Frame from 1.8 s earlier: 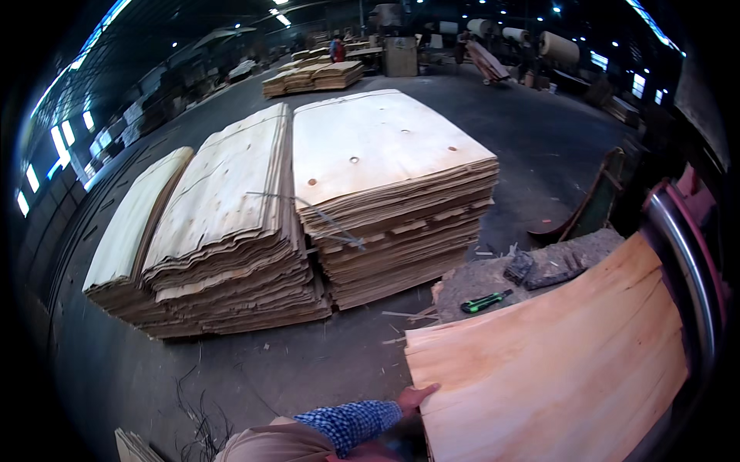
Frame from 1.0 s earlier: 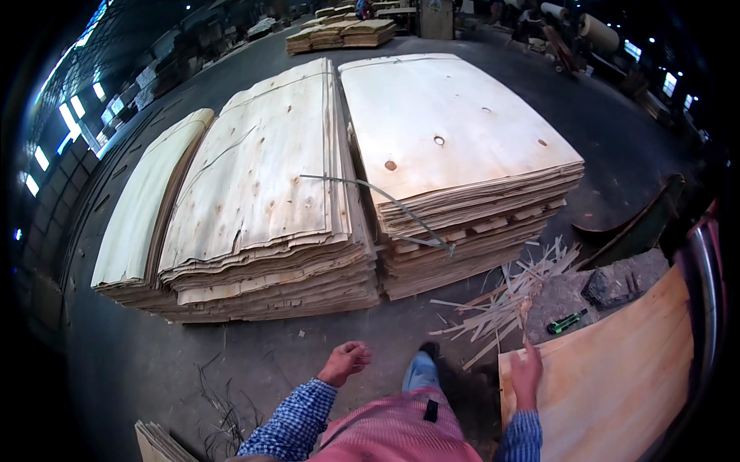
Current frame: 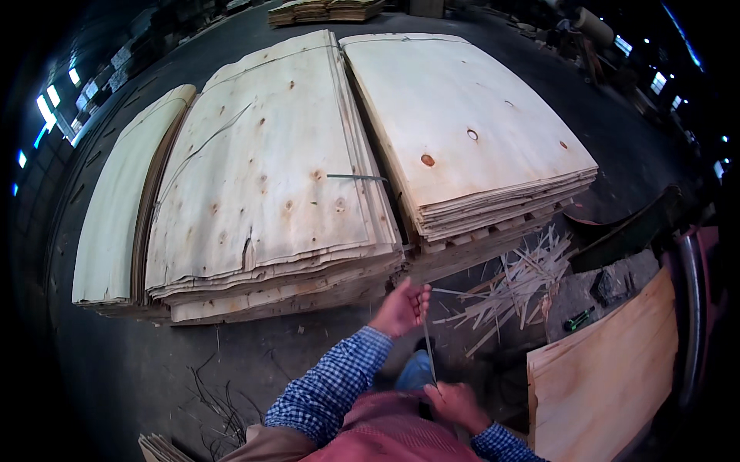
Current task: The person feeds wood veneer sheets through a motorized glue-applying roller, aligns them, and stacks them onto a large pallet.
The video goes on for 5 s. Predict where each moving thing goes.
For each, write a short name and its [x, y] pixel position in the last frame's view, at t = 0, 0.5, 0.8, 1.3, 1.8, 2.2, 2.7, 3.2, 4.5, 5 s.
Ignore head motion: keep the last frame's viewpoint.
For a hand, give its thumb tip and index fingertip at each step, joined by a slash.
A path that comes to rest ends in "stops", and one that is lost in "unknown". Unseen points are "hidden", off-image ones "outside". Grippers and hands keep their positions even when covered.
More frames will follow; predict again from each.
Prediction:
grey-green binding strap: [428, 337] [368, 353] outside [302, 437] [174, 436] [149, 425] hidden hidden hidden hidden
pale knotty veneer sheet: [272, 162] [272, 162] [272, 162] [272, 162] [272, 162] [272, 162] [272, 162] [256, 174] [264, 279] [275, 274]
long grey-green strap piece: [206, 141] [206, 141] [206, 141] [206, 141] [206, 141] [206, 141] [206, 141] [201, 156] [222, 255] [239, 255]
left hand: [410, 287]/[427, 295] [335, 444]/[343, 454] outside [287, 434]/[305, 443] [185, 437]/[188, 437] [162, 434]/[166, 436] [214, 352]/[221, 350] [171, 284]/[197, 266] [229, 442]/[243, 430] [176, 383]/[176, 381]
right hand: [427, 390]/[438, 395] [383, 387]/[374, 380] [418, 305]/[407, 312] [298, 448]/[303, 445] outside/[238, 458] [264, 332]/[263, 317] [286, 279]/[264, 249] [280, 261]/[256, 240] [355, 419]/[356, 396] [407, 336]/[422, 315]

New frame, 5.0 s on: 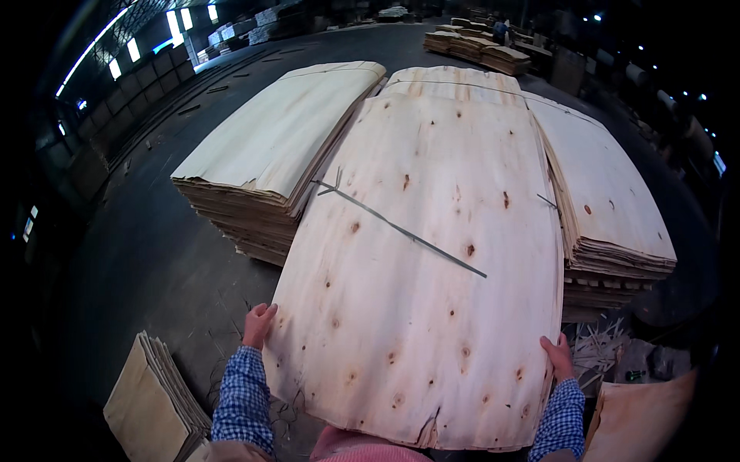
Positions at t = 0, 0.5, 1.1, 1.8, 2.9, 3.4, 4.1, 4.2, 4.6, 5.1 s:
pale knotty veneer sheet: [422, 260] [442, 237] [447, 261] [447, 294] hidden hidden hidden hidden hidden hidden
long grey-green strap piece: [399, 228] [399, 247] [335, 224] hidden hidden hidden hidden hidden hidden hidden
left hand: [274, 307]/[269, 306] [282, 298]/[290, 305] [260, 311]/[262, 304] [244, 310]/[253, 300] [614, 404]/[613, 395] [630, 398]/[629, 386] [574, 414]/[563, 415] [576, 413]/[568, 415] [572, 401]/[568, 409] [584, 433]/[572, 439]
right hand: [542, 339]/[551, 330] [560, 329]/[557, 329] [538, 354]/[543, 341] [536, 415]/[546, 394] unknown

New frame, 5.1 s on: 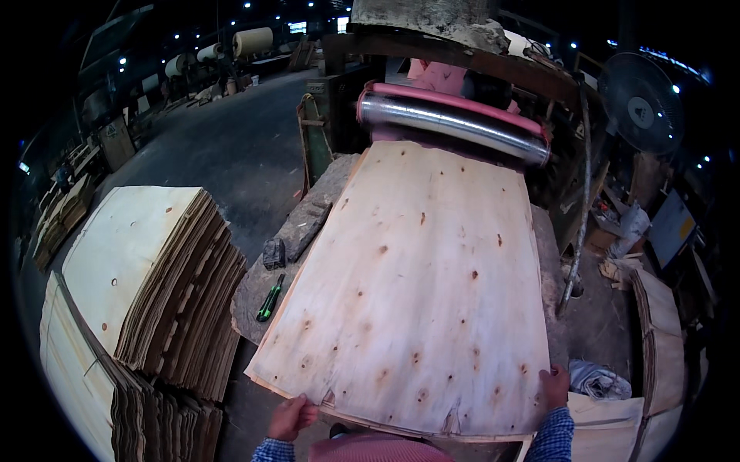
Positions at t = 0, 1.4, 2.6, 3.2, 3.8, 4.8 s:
pale knotty veneer sheet: [422, 271] [407, 310] [432, 233] [414, 195] [414, 195] hidden
grey and brown streaked veneer sheet: hidden hidden [394, 376] [396, 322] [380, 313] [363, 296]
left hand: [302, 396]/[310, 405] [284, 388]/[310, 384] [293, 336]/[298, 333] [273, 356]/[270, 354] [258, 332]/[259, 333] [275, 364]/[305, 381]
right hand: [540, 375]/[544, 372] [558, 381]/[562, 374] [425, 342]/[429, 311] [430, 300]/[435, 284] [415, 411]/[422, 394] [401, 411]/[398, 392]

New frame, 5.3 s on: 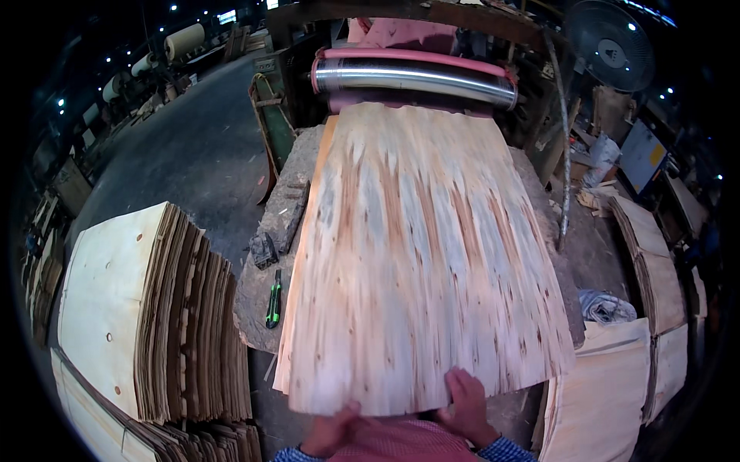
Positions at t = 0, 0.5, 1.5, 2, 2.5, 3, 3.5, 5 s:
grey and brown streaked veneer sheet: [416, 243] [434, 186] [425, 153] [425, 153] hidden hidden hidden hidden
pale veneer sheet with long split: hidden [420, 347] [414, 282] [433, 248] [437, 228] [436, 194] [440, 150] hidden
pale veneer sheet with grey streaks: hidden hidden hidden hidden hidden [428, 338] [416, 289] [465, 215]
left hand: [356, 405]/[361, 401] [325, 363]/[330, 363] [313, 383]/[340, 386] [318, 358]/[333, 355] [331, 363]/[338, 355] [308, 343]/[308, 340] [293, 354]/[290, 352] [289, 329]/[294, 322]
right hand: [443, 407]/[450, 378] [435, 296]/[422, 271] [447, 394]/[455, 366] [474, 369]/[470, 345] [479, 366]/[475, 339] [455, 277]/[449, 258] [439, 276]/[442, 260] [484, 342]/[478, 318]

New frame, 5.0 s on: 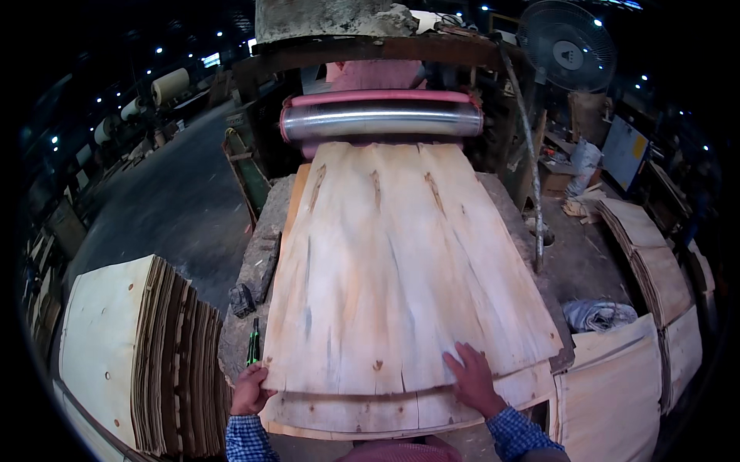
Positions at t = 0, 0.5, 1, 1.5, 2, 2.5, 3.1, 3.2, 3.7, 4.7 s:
pale veneer sheet with grey streaks: [399, 266] [383, 225] [357, 199] [357, 199] hidden hidden hidden hidden hidden hidden
pale veneer sheet with mottled knots: [393, 411] [393, 411] [372, 331] [348, 339] [309, 354] [372, 268] [398, 203] [391, 189] [391, 189] hidden
pale veneer sheet with tan streaks: hidden hidden hidden hidden hidden [387, 420] [392, 346] [391, 334] [393, 309] [397, 273]
left hand: [266, 372]/[272, 366] [274, 407]/[277, 408] [276, 391]/[272, 392] [271, 385]/[272, 386] [243, 367]/[255, 359] [246, 390]/[260, 394] [300, 432]/[311, 434] [297, 429]/[308, 429] [312, 408]/[316, 400] [317, 419]/[327, 416]
right hand: [458, 379]/[448, 356] [434, 293]/[427, 274] [428, 364]/[427, 348] [437, 421]/[442, 400] [441, 422]/[445, 396] [457, 391]/[450, 364] [419, 287]/[419, 267] [417, 295]/[420, 278] [437, 427]/[446, 398] [446, 391]/[444, 366]

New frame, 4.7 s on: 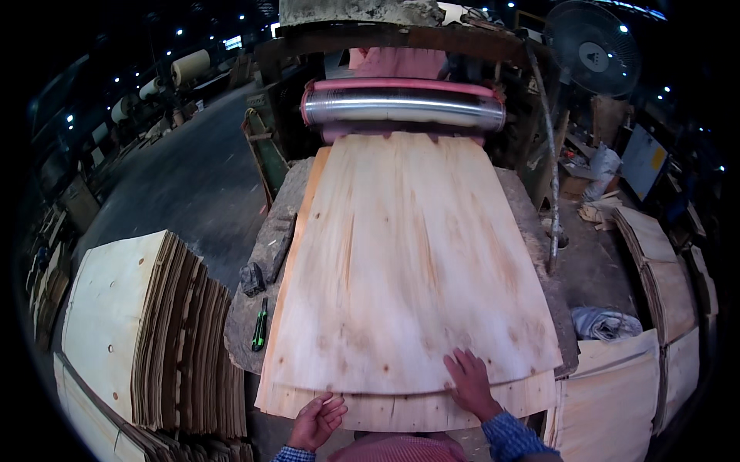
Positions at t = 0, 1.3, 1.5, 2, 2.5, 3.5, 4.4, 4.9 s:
pale veneer sheet with tan streaks: [410, 260] [410, 199] [410, 199] hidden hidden hidden hidden hidden
speckled veneer sheet with dark slashes: [399, 411] [381, 332] [373, 346] [378, 308] [406, 232] [426, 143] [426, 143] hidden
orange-toned veneer sheet: hidden hidden hidden hidden [388, 373] [395, 281] [404, 286] [403, 255]
left hand: [317, 404]/[326, 401] [325, 422]/[337, 425] [312, 420]/[330, 425] [324, 426]/[329, 421] [321, 411]/[328, 406] [323, 388]/[328, 389] [328, 424]/[340, 427] [325, 369]/[329, 365]
right hand: [448, 385]/[449, 359] [439, 431]/[438, 406] [454, 427]/[448, 404] [464, 418]/[457, 394] [454, 327]/[449, 302] [422, 337]/[427, 317] [432, 439]/[436, 409] [430, 390]/[431, 359]

